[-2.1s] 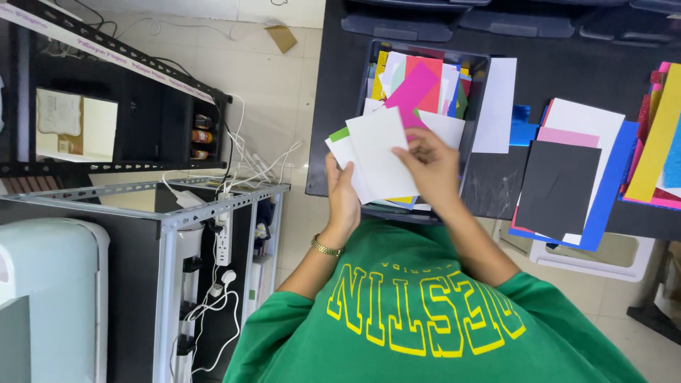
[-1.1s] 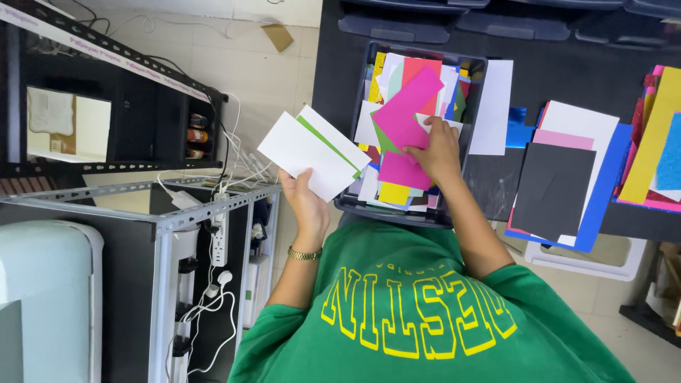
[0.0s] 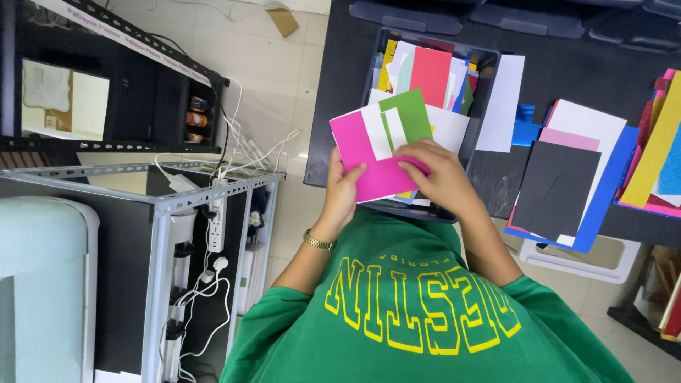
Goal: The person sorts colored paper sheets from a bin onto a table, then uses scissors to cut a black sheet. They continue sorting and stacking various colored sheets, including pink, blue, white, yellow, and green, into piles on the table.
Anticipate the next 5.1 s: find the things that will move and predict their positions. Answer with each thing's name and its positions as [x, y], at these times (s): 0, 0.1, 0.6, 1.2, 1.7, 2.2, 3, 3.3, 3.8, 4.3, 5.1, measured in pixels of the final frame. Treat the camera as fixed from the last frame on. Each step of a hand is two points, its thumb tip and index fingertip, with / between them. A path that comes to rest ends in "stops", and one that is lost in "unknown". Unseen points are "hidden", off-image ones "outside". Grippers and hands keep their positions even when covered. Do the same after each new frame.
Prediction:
stack of white and colored paper scraps: [375, 144] [366, 142] [305, 134] [352, 134] [362, 143] [298, 140] [355, 152] [307, 150] [319, 149] [378, 169] [335, 148]
magenta L-shaped sheet: [370, 170] [365, 166] [313, 152] [356, 153] [394, 151] [325, 149] [398, 141] [346, 141] [360, 148] [367, 135] [376, 153]
small magenta rectangular sheet: [416, 164] [416, 164] [404, 162] [429, 148] [364, 161] [280, 153] [328, 139] [269, 146] [279, 137] hidden hidden
green rectangular sheet: [410, 115] [410, 115] [410, 115] [410, 115] [410, 115] [409, 126] [368, 167] [313, 163] [315, 163] [408, 171] [350, 151]
yellow rectangular sheet: [403, 185] [403, 185] [403, 185] [403, 185] [403, 185] [403, 185] [403, 185] [412, 161] [420, 177] [378, 177] [322, 157]
long white sheet: [443, 126] [443, 126] [443, 126] [443, 126] [443, 126] [443, 126] [443, 126] [443, 126] [443, 126] [443, 126] [415, 107]
left hand: [365, 163]/[355, 144] [352, 162]/[338, 142] [302, 151]/[288, 142] [342, 150]/[333, 136] [362, 163]/[342, 145] [297, 159]/[274, 148] [351, 161]/[328, 148] [305, 159]/[271, 157] [304, 159]/[286, 146] [383, 174]/[375, 157] [311, 153]/[312, 142]
right hand: [401, 162]/[394, 155] [428, 142]/[432, 127] [413, 174]/[420, 143] [429, 155]/[442, 147] [384, 159]/[392, 152] [407, 141]/[438, 104] [369, 167]/[380, 150] [418, 141]/[438, 113] [427, 155]/[431, 135] [379, 155]/[388, 147] [446, 116]/[443, 106]

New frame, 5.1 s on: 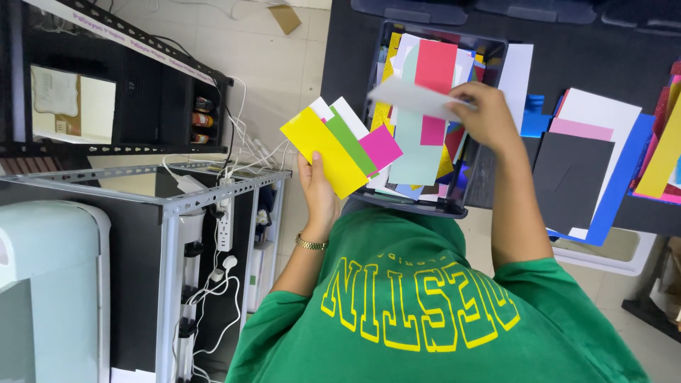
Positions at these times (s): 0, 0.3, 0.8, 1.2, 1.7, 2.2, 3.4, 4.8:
stack of white and colored paper scraps: [338, 144] [348, 140] [366, 138] [312, 139] [316, 142] [315, 140] [346, 136] [317, 134]
magenta L-shaped sheet: [380, 148] [392, 144] [378, 141] [367, 139] [370, 145] [369, 143] [401, 134] [373, 140]
green rectangular sheet: [351, 145] [368, 137] [390, 133] [337, 132] [340, 137] [339, 136] hidden hidden
yellow rectangular sheet: [323, 152] [339, 146] hidden hidden hidden hidden hidden hidden
long white sheet: [417, 99] [423, 92] [352, 130] [302, 137] [306, 140] [304, 139] [321, 118] [293, 118]
bright red rectangular sheet: [436, 66] [436, 66] [436, 66] [436, 66] [437, 70] [439, 72] [356, 160] [337, 163]
narrow magenta strip: [433, 131] [433, 131] [433, 131] [433, 131] [433, 131] [433, 131] [433, 131] [453, 98]
left hand: [314, 149]/[315, 138] [327, 145]/[331, 132] [366, 153]/[352, 139] [322, 155]/[292, 145] [323, 163]/[299, 149] [322, 161]/[298, 147] [345, 151]/[335, 135] [327, 159]/[306, 144]
right hand: [450, 108]/[447, 98] [456, 116]/[464, 110] [380, 147]/[391, 140] [432, 101]/[453, 86] [430, 78]/[455, 60] [430, 74]/[463, 50] [371, 162]/[377, 151] [437, 121]/[457, 102]

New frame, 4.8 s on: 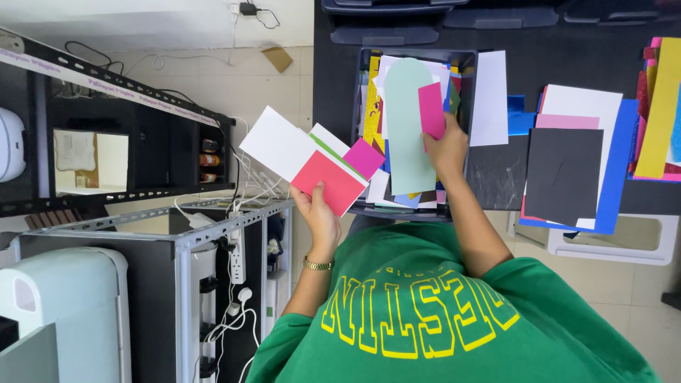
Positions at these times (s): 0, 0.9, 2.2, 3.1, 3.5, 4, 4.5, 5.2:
stack of white and colored paper scraps: [311, 160] [327, 160] [372, 156] [496, 156] [678, 156] outside outside outside
magenta L-shaped sheet: [364, 159] [381, 162] [424, 158] [545, 206] outside outside outside outside
long white sheet: [283, 147] [302, 141] hidden hidden hidden hidden hidden hidden
bright red rectangular sheet: [329, 183] [345, 182] hidden hidden hidden hidden hidden hidden
narrow magenta strip: [431, 111] [405, 158] [391, 162] [480, 176] [674, 157] outside outside outside
mint green arch-shaped sheet: [409, 126] [417, 116] [368, 137] [572, 135] outside outside outside outside
left hand: [322, 181]/[301, 170] [335, 177]/[316, 165] [365, 174]/[354, 157] [479, 173]/[465, 145] [677, 155]/[662, 132] outside outside [662, 86]/[678, 82]
right hand: [423, 134]/[440, 114] [411, 165]/[416, 159] [399, 169]/[412, 172] [525, 175]/[536, 156] outside outside outside outside

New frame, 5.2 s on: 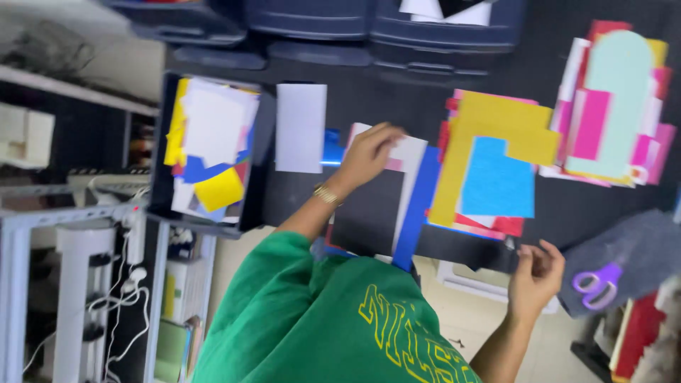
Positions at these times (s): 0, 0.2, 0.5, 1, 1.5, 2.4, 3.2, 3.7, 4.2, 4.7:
off-white rectangular sheet: [213, 126] [213, 126] [213, 123] [183, 122] [95, 163] [174, 160] [174, 155] [156, 130] [116, 146] [146, 153]
pale lavender-white sheet: hidden hidden hidden [212, 112] [203, 108] [232, 131] [252, 123] [142, 147] [96, 158] [129, 156]
light pink sheet with white backing sheet: hidden hidden hidden [197, 104] [197, 104] [197, 104] [197, 104] [197, 104] [194, 109] [142, 141]
left hand: [392, 140]/[404, 139] [217, 150]/[212, 132] [229, 152]/[178, 122] [174, 138]/[167, 134] [90, 179]/[92, 159] [161, 169]/[165, 153] [157, 167]/[157, 153] [135, 161]/[129, 145] [92, 170]/[77, 159] [115, 168]/[110, 151]
right hand: [529, 250]/[543, 244] [472, 226]/[480, 218] [345, 189]/[351, 181] [250, 187]/[248, 175] [187, 136]/[201, 101] [222, 154]/[225, 121] [257, 142]/[259, 140] [145, 163]/[148, 165] [204, 113]/[220, 88] [156, 136]/[158, 121]

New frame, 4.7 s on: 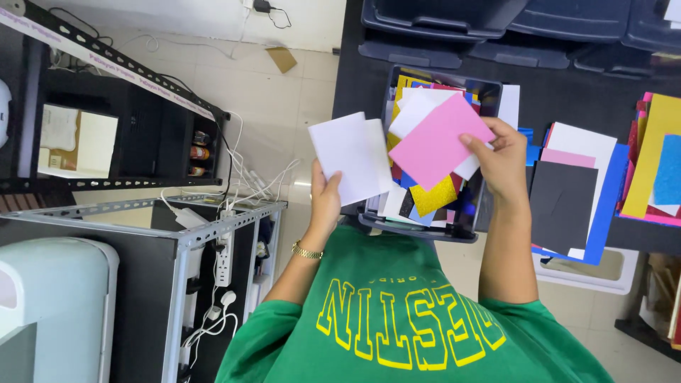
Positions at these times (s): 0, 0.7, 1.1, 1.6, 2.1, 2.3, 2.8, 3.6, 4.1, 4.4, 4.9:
off-white rectangular sheet: [377, 155] [407, 132] [430, 136] [427, 139] [424, 141] [407, 143] [361, 190] [370, 184] [388, 157] [401, 138] [360, 149]
pale lavender-white sheet: [345, 160] [360, 150] [377, 153] [414, 170] [382, 142] [361, 141] [315, 151] [329, 147] [347, 128] [356, 132] [305, 142]
light pink sheet with white backing sheet: [441, 140] [403, 170] [434, 169] [445, 200] [400, 177] [383, 175] [341, 192] [345, 189] [351, 169] [386, 146] [350, 163]
small white sheet: [415, 109] [415, 109] [415, 109] [415, 109] [415, 109] [415, 109] [423, 103] [433, 122] [378, 159] [367, 173] [327, 177]
dark red notched sheet: [440, 138] [440, 138] [440, 138] [440, 138] [440, 138] [440, 138] [440, 138] [440, 138] [440, 138] [440, 138] [435, 123]
left hand: [339, 173]/[326, 154] [395, 187]/[374, 169] [404, 188]/[387, 171] [414, 196]/[409, 173] [400, 185]/[378, 162] [384, 180]/[367, 159] [331, 194]/[330, 164] [332, 192]/[325, 158] [356, 174]/[353, 157] [371, 179]/[360, 159] [329, 175]/[311, 163]
right hand: [460, 135]/[467, 118] [428, 176]/[425, 189] [471, 175]/[474, 168] [456, 177]/[452, 169] [412, 191]/[428, 164] [400, 193]/[412, 162] [431, 120]/[436, 86] [435, 131]/[443, 110] [391, 165]/[400, 150] [383, 179]/[389, 163] [428, 141]/[456, 126]

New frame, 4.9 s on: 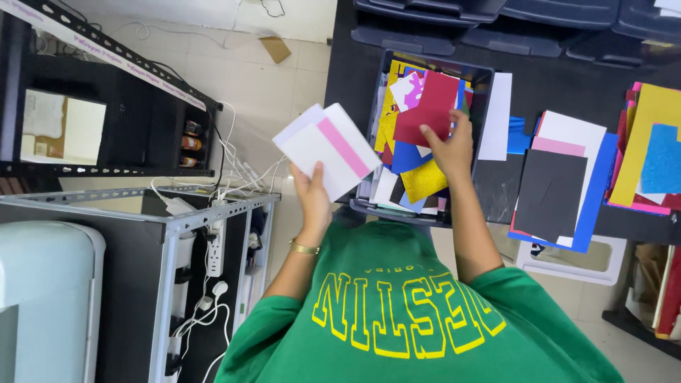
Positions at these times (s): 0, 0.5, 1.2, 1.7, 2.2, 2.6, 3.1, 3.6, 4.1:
off-white rectangular sheet: [352, 134] [355, 143] [384, 120] [360, 123] [338, 123] [352, 110] [338, 117] [330, 121] [336, 117]
light pink sheet with white backing sheet: [343, 148] [345, 154] [346, 139] [347, 128] [328, 128] [341, 115] [328, 123] [320, 128] [324, 123]
dark red notched sheet: [428, 111] [440, 106] [371, 146] [345, 152] [325, 151] [341, 135] [337, 144] [328, 148] [325, 147]
purple coral-shaped cutout: [413, 90] [413, 90] [413, 90] [413, 90] [437, 97] [555, 68] outside outside hidden
white angular-cut sheet: [400, 93] [400, 93] [400, 93] [400, 93] [400, 93] [400, 93] [400, 93] [400, 93] [426, 122]
left hand: [321, 159]/[303, 148] [319, 166]/[309, 156] [342, 156]/[342, 141] [346, 161]/[324, 146] [324, 157]/[303, 146] [336, 146]/[315, 133] [329, 158]/[307, 147] [322, 159]/[292, 150] [320, 156]/[299, 143]
right hand: [420, 127]/[448, 112] [412, 134]/[431, 118] [427, 169]/[420, 160] [420, 130]/[430, 117] [416, 128]/[422, 122] [567, 97]/[567, 92] outside [451, 105]/[455, 102] [423, 127]/[449, 92]

